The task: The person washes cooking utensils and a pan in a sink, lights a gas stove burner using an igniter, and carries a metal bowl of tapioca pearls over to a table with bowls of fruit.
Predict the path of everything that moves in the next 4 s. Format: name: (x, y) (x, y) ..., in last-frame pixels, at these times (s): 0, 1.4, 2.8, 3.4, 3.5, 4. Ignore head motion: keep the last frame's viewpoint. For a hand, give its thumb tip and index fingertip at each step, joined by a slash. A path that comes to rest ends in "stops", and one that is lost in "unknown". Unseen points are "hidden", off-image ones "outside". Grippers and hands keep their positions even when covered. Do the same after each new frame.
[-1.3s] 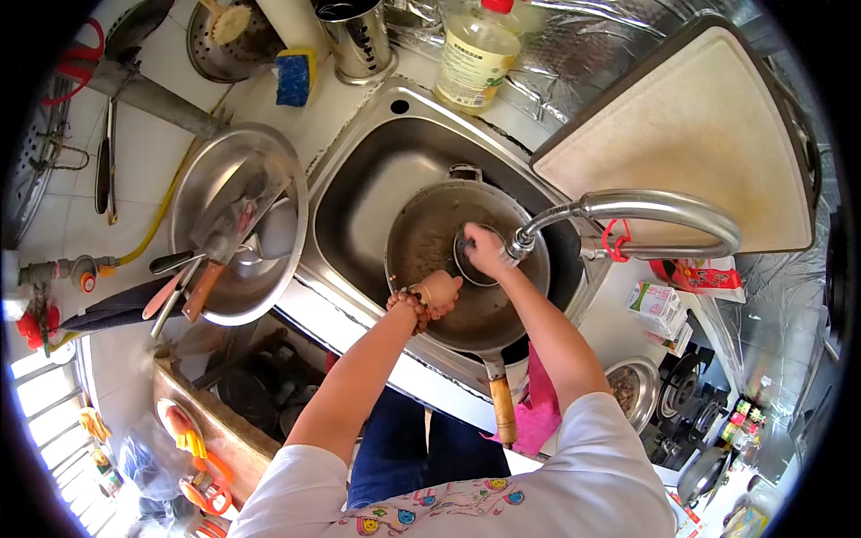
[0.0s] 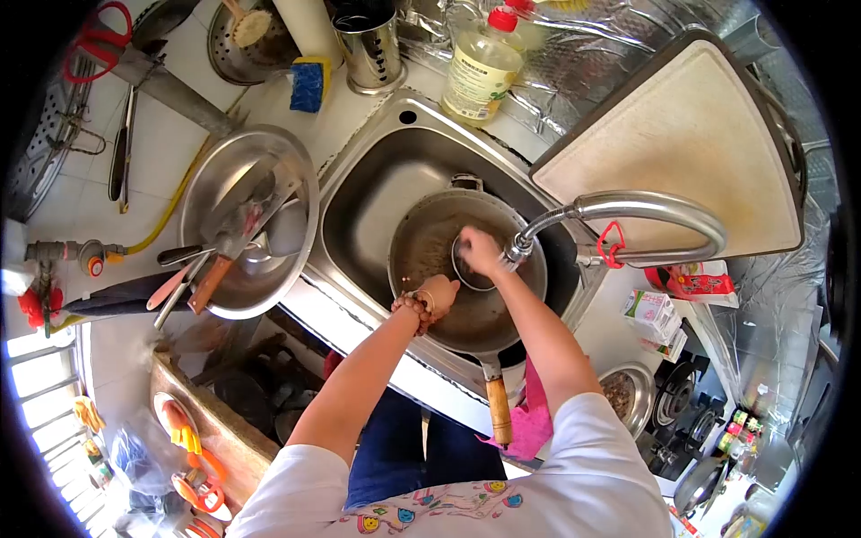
wire mesh strainer: (478, 260) (487, 258) (487, 256) (461, 259) (471, 242) (482, 260)
steel wool scrubber: (463, 247) (528, 283) (503, 290) (389, 107) (318, 82) (274, 109)
left hand: (458, 284)/(442, 305) (453, 272)/(435, 279) (445, 288)/(425, 280) (444, 309)/(418, 297) (445, 308)/(418, 298) (459, 309)/(448, 303)
right hand: (462, 246)/(462, 237) (542, 291)/(553, 284) (508, 301)/(517, 285) (365, 100)/(382, 87) (324, 74)/(344, 61) (475, 237)/(487, 217)

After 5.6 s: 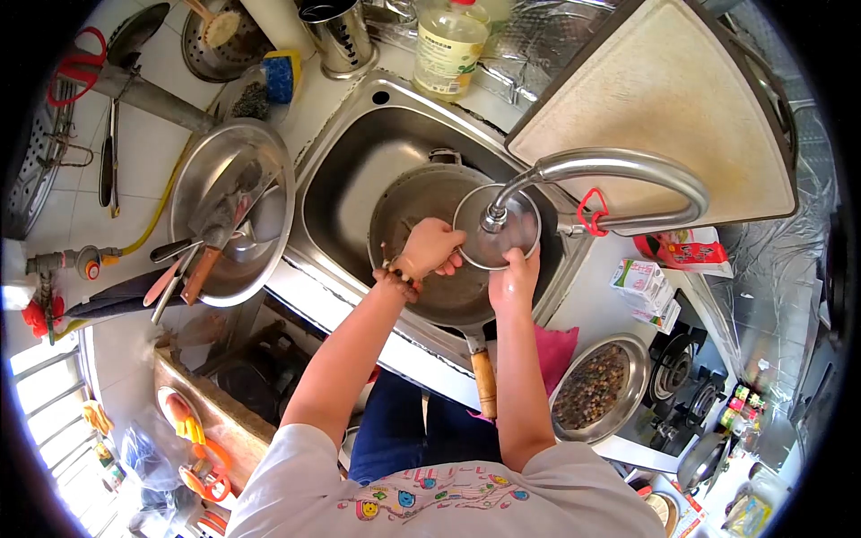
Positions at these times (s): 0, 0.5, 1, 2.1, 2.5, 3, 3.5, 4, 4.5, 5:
wire mesh strainer: (496, 227) (519, 242) (486, 258) (475, 267) (465, 236) (466, 212) (473, 219) (470, 218) (470, 229) (466, 253)
left hand: (465, 238)/(458, 250) (491, 232)/(496, 236) (473, 239)/(476, 245) (483, 235)/(460, 235) (446, 232)/(455, 229) (441, 204)/(444, 189) (460, 219)/(435, 205) (474, 222)/(458, 164) (479, 225)/(452, 191) (474, 231)/(456, 215)
right hand: (506, 253)/(525, 212) (529, 263)/(545, 229) (513, 262)/(504, 243) (512, 238)/(484, 227) (505, 212)/(482, 200) (455, 236)/(456, 222) (521, 220)/(491, 201) (512, 215)/(489, 196) (508, 224)/(488, 210) (495, 227)/(470, 220)

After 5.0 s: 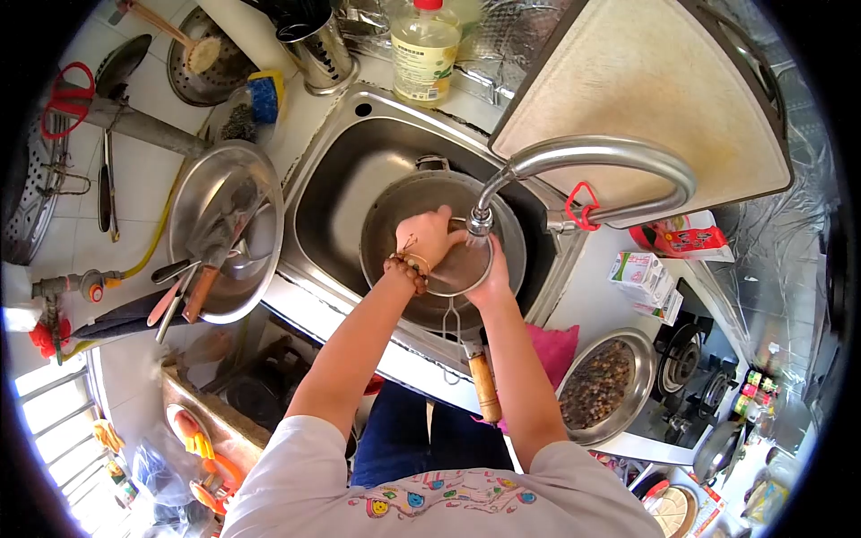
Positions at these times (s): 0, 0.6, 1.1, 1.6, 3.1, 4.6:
wire mesh strainer: (456, 258) (483, 259) (480, 239) (467, 234) (459, 247) (459, 226)
left hand: (463, 236)/(445, 221) (466, 239)/(461, 245) (457, 257)/(469, 247) (461, 266)/(468, 236) (428, 201)/(442, 220) (488, 381)/(479, 385)
right hand: (484, 230)/(458, 225) (521, 230)/(490, 221) (525, 222)/(496, 206) (502, 220)/(477, 211) (502, 219)/(477, 228) (460, 257)/(461, 258)

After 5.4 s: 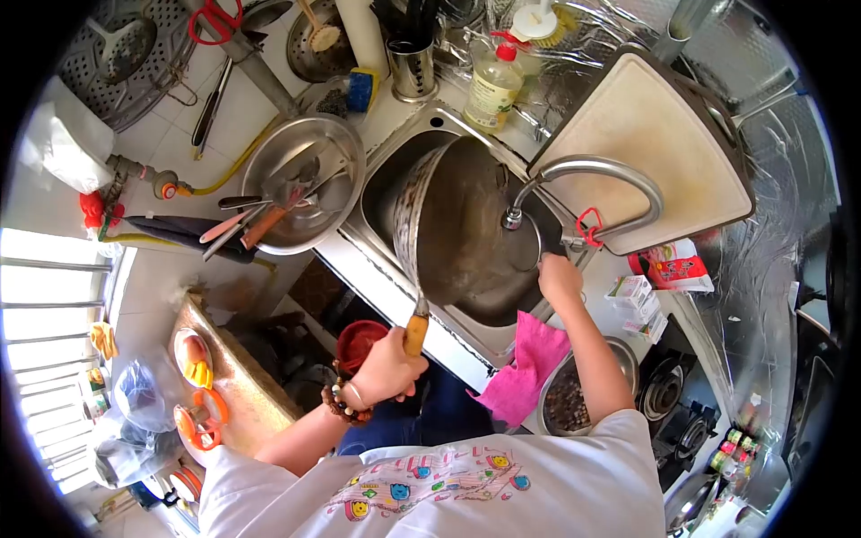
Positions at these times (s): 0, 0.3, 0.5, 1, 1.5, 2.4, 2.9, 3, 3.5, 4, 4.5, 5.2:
wire mesh strainer: (517, 242) (554, 218) (557, 209) (556, 207) (546, 233) (555, 225) (554, 202) (555, 202) (557, 208) (556, 240) (495, 260) (478, 241)
wok with wooden handle: (455, 222) (434, 189) (427, 194) (445, 241) (436, 262) (451, 292) (453, 272) (454, 268) (453, 252) (450, 248) (442, 235) (420, 193)
left hand: (424, 362)/(414, 352) (375, 354)/(361, 332) (376, 356)/(363, 334) (415, 378)/(410, 369) (398, 395)/(391, 390) (353, 396)/(362, 394) (355, 393)/(368, 379) (358, 393)/(370, 377) (385, 388)/(394, 370) (399, 382)/(396, 368) (395, 386)/(396, 363) (371, 359)/(360, 345)
right hand: (540, 263)/(546, 268) (573, 262)/(585, 264) (566, 251)/(577, 256) (558, 244)/(563, 254) (560, 267)/(564, 281) (583, 254)/(598, 264) (564, 238)/(572, 251) (563, 242)/(571, 255) (559, 248)/(562, 264) (567, 280)/(584, 291) (522, 290)/(532, 294) (497, 273)/(501, 279)

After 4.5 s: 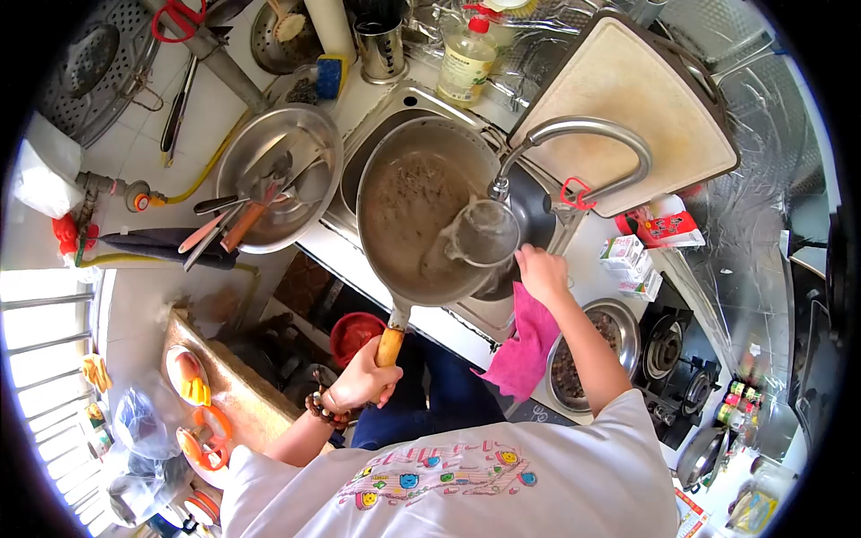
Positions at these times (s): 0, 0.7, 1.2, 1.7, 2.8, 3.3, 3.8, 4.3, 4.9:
wire mesh strainer: (486, 233) (467, 214) (491, 257) (474, 289) (486, 272) (504, 322) (607, 445) (635, 474) (692, 465)
wok with wooden handle: (430, 211) (410, 171) (402, 178) (401, 209) (408, 199) (504, 255) (489, 504) outside (710, 449)
left hand: (402, 373)/(399, 349) (374, 348)/(360, 335) (352, 370)/(338, 353) (348, 390)/(334, 377) (333, 417)/(313, 405) (395, 465)/(377, 462) (459, 513)/(442, 516) outside (659, 509)/(659, 502)
right hand: (516, 260)/(526, 263) (490, 245)/(494, 251) (499, 303)/(502, 297) (492, 325)/(496, 322) (497, 323)/(497, 317) (524, 361)/(521, 353) (601, 465)/(592, 466) (625, 492)/(616, 499) (677, 482)/(667, 486)

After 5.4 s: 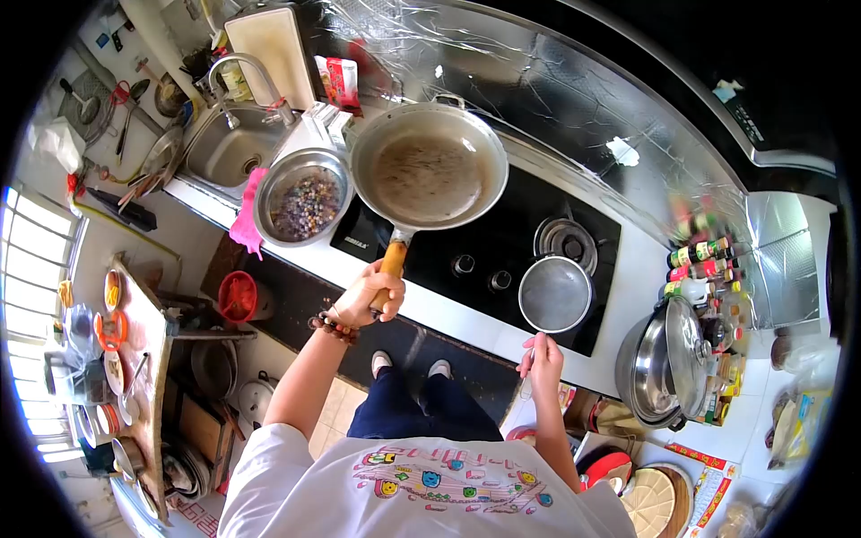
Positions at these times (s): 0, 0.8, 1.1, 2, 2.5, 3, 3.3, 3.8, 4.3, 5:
wire mesh strainer: (554, 295) (501, 265) (497, 264) (112, 331) (105, 297) (105, 315) (116, 389) (111, 409) (108, 416) (111, 384)
wok with wooden handle: (429, 167) (419, 168) (419, 168) (380, 180) (359, 178) (341, 177) hidden hidden hidden hidden
steel ladle: (132, 390) (132, 390) (132, 390) (132, 390) (132, 390) (132, 390) (132, 390) (132, 390) (127, 397) (131, 351)
small white bowl: (128, 408) (128, 408) (128, 408) (128, 408) (128, 408) (128, 408) (128, 408) (128, 408) (128, 408) (126, 366)
left hand: (401, 282)/(397, 277) (381, 283)/(405, 288) (437, 345)/(450, 352) (135, 363)/(142, 367) (124, 317)/(124, 325) (129, 341)/(129, 348) (133, 377)/(137, 380) (127, 405)/(134, 408) (127, 426)/(132, 427) (129, 388)/(134, 387)
right hand: (543, 333)/(528, 347) (484, 308)/(467, 322) (474, 310)/(459, 322) (380, 252)/(378, 267) (380, 264)/(374, 253) (370, 312)/(353, 311) (308, 294)/(305, 298) (275, 297)/(275, 308) (133, 374)/(127, 369) (140, 330)/(137, 327)

